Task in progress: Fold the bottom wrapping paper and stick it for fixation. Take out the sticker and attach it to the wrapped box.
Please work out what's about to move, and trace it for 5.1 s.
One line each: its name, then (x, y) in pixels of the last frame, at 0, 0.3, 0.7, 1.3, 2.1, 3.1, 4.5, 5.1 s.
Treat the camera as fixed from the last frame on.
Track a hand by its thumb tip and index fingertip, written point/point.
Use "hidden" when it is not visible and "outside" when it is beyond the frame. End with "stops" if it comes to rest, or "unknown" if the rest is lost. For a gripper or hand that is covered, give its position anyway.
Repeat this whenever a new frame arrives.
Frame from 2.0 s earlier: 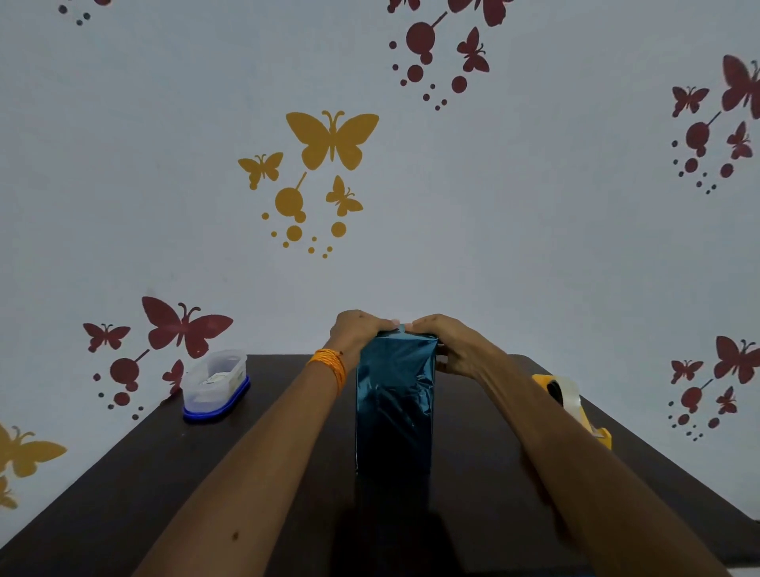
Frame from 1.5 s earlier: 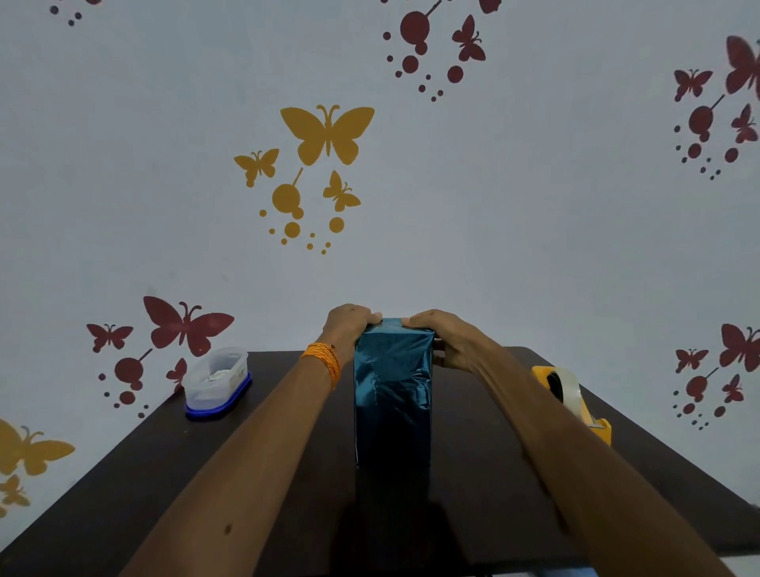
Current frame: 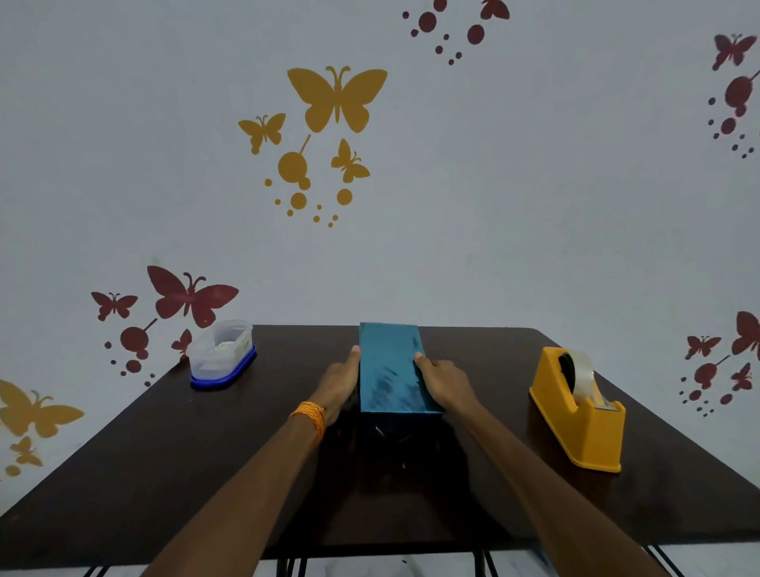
clear plastic sticker container: (221, 350) (221, 350) (221, 350) (214, 352) (235, 392) (235, 408) (235, 401) (235, 401)
printed gift sticker: hidden hidden hidden hidden hidden hidden (298, 319) (330, 340)
left hand: (359, 345)/(378, 371) (366, 354)/(370, 381) (332, 343)/(330, 369) (192, 336)/(184, 339) (212, 390)/(206, 392) (208, 345)/(216, 351) (279, 331)/(279, 331) (274, 360)/(273, 361)
right hand: (420, 352)/(420, 378) (416, 363)/(424, 385) (409, 329)/(424, 333) (234, 335)/(236, 337) (262, 381)/(254, 385) (223, 401)/(239, 394) (281, 340)/(281, 342) (355, 329)/(350, 332)

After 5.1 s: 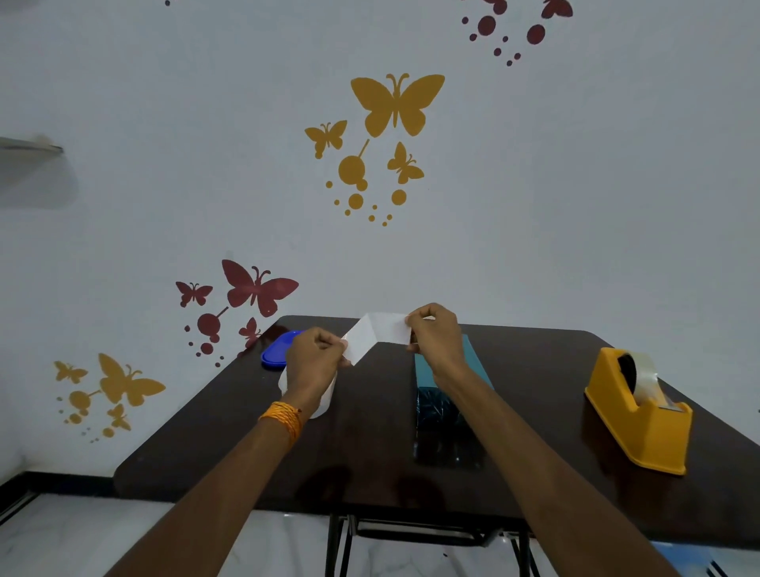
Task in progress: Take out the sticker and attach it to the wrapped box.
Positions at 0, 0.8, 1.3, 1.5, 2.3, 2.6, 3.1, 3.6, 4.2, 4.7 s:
printed gift sticker: (391, 328) (403, 326) (406, 322) (411, 325) (452, 302) (449, 313) (440, 335) (443, 341) stops
white sticker backing paper: (359, 340) (378, 418) stops
left hand: (341, 344)/(340, 344) (365, 351)/(361, 363) (385, 325)/(391, 326) (390, 325)/(392, 327) (427, 309)/(424, 309) (428, 309)/(424, 317) (423, 336)/(418, 340) (428, 340)/(422, 342) (437, 344)/(436, 340) (438, 345)/(420, 329)
right hand: (414, 319)/(410, 322) (426, 317)/(424, 321) (387, 347)/(393, 337) (453, 320)/(448, 316) (468, 297)/(467, 301) (464, 309)/(468, 316) (452, 336)/(461, 338) (453, 345)/(462, 344) (457, 344)/(456, 353) (451, 345)/(460, 335)

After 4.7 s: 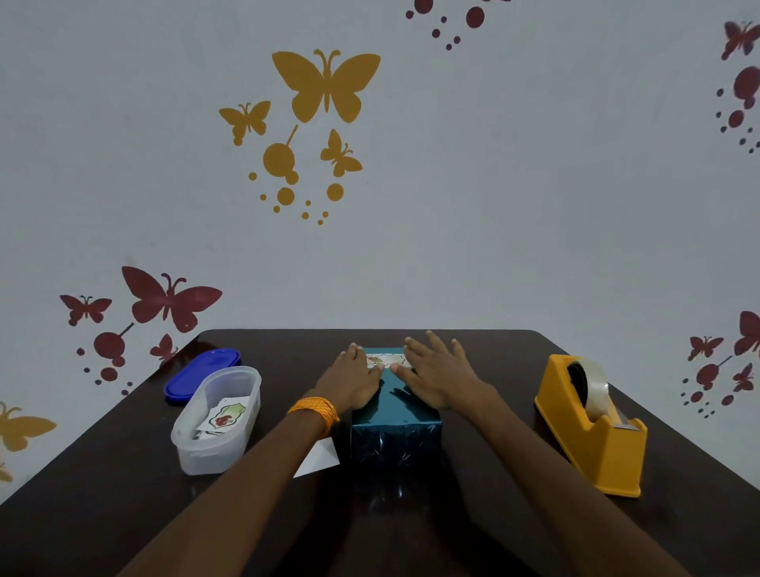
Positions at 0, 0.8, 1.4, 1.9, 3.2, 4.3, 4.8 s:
clear plastic sticker container: (217, 419) (217, 419) (217, 419) (217, 419) (212, 445) (220, 438) (229, 434)
blue oval lid: (199, 372) (199, 372) (199, 372) (208, 370) (225, 400) (226, 397) (236, 394)
left hand: (379, 364)/(360, 344) (373, 381)/(369, 372) (224, 333)/(223, 350) (178, 394)/(175, 382) (196, 394)/(197, 386) (204, 376)/(202, 397) (225, 362)/(232, 376)
right hand: (393, 364)/(404, 349) (413, 381)/(416, 375) (278, 321)/(282, 323) (219, 347)/(235, 357) (252, 385)/(253, 393) (247, 358)/(265, 373) (262, 359)/(272, 372)

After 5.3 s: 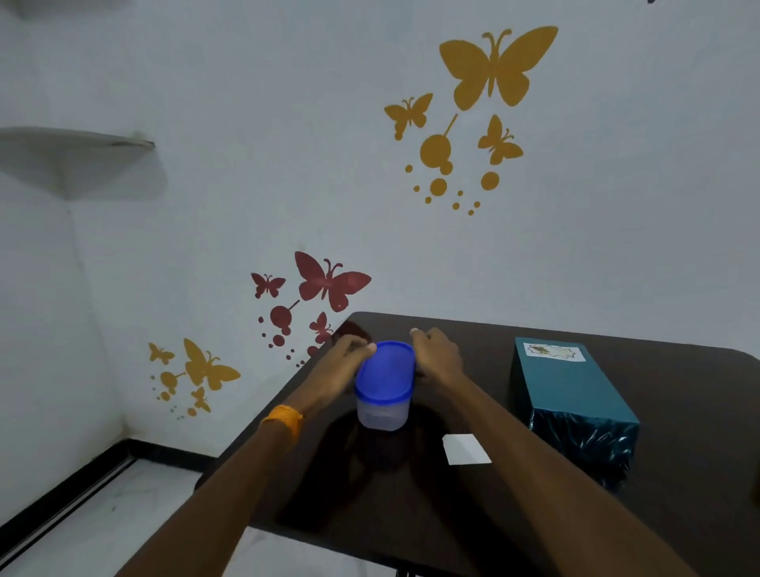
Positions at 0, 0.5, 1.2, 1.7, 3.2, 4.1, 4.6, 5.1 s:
teal foil-wrapped box: (571, 399) (571, 399) (571, 399) (571, 399) (571, 399) (550, 359) (536, 330) (535, 331)
clear plastic sticker container: (384, 407) (369, 389) (351, 354) stops
blue oval lid: (386, 371) (371, 359) (354, 330) stops
printed gift sticker: (555, 352) (555, 352) (555, 352) (555, 352) (555, 352) (548, 332) (534, 306) (535, 303)
left hand: (375, 346)/(373, 350) (360, 398)/(351, 357) (355, 349)/(341, 323) (522, 353)/(513, 309) outside (544, 412)/(538, 357) (540, 372)/(525, 320) (539, 369)/(520, 308)
right hand: (415, 332)/(418, 343) (365, 402)/(382, 361) (355, 358)/(368, 329) (552, 337)/(574, 294) outside (551, 401)/(571, 344) (541, 358)/(554, 324) (544, 356)/(553, 316)

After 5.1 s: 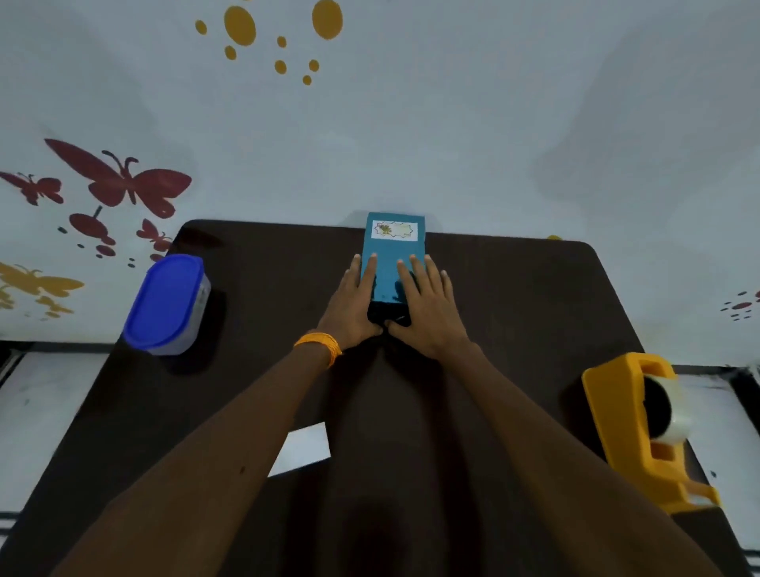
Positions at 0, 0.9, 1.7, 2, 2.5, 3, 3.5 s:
white sticker backing paper: (300, 449) (294, 457) (725, 293) outside outside (641, 343) hidden
left hand: (380, 331)/(369, 255) (286, 456)/(290, 458) (731, 299)/(725, 290) outside outside (640, 346)/(644, 345) (601, 375)/(590, 357)
right hand: (386, 318)/(406, 263) (305, 476)/(299, 460) (735, 290)/(733, 278) outside outside (648, 347)/(642, 343) (599, 367)/(597, 360)

